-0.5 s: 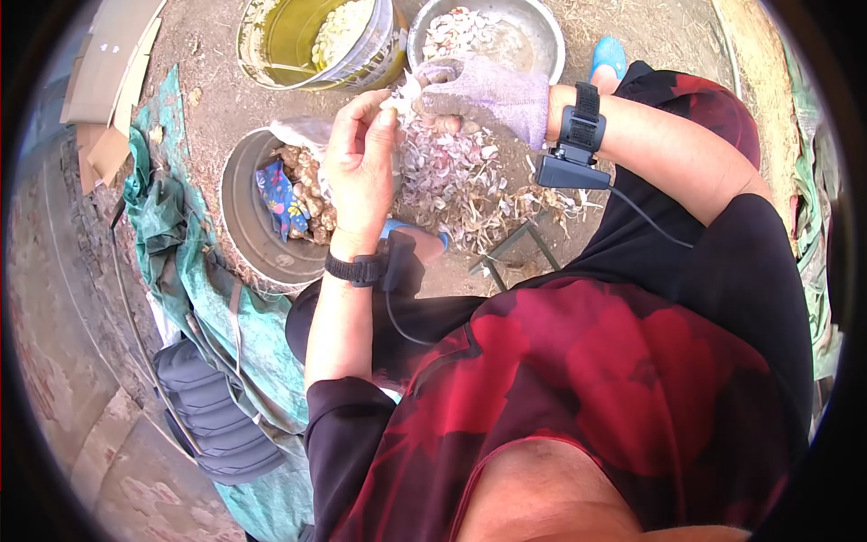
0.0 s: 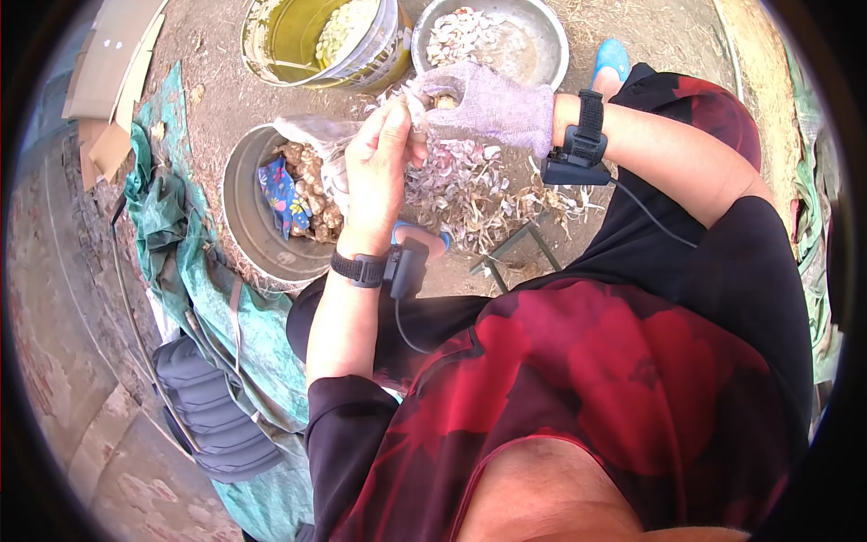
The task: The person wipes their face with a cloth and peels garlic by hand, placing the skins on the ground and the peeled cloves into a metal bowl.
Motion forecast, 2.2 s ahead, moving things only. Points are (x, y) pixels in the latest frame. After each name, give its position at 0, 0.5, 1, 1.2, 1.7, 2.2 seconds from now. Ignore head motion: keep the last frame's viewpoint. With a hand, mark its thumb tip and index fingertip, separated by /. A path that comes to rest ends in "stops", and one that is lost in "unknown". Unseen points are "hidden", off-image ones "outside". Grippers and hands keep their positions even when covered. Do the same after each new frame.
single garlic clove: (410, 102) (366, 108) (431, 115) (415, 110) (408, 103) (411, 121)
handful of garlic cloves: (444, 104) (462, 127) (454, 125) (450, 124) (440, 121) (441, 130)
left hand: (399, 111)/(415, 104) (347, 110)/(370, 106) (438, 123)/(426, 111) (409, 116)/(414, 111) (397, 114)/(408, 112) (402, 124)/(412, 123)
right hand: (416, 124)/(415, 122) (428, 99)/(437, 129) (432, 86)/(409, 88) (435, 85)/(411, 88) (428, 90)/(416, 102) (424, 113)/(411, 106)

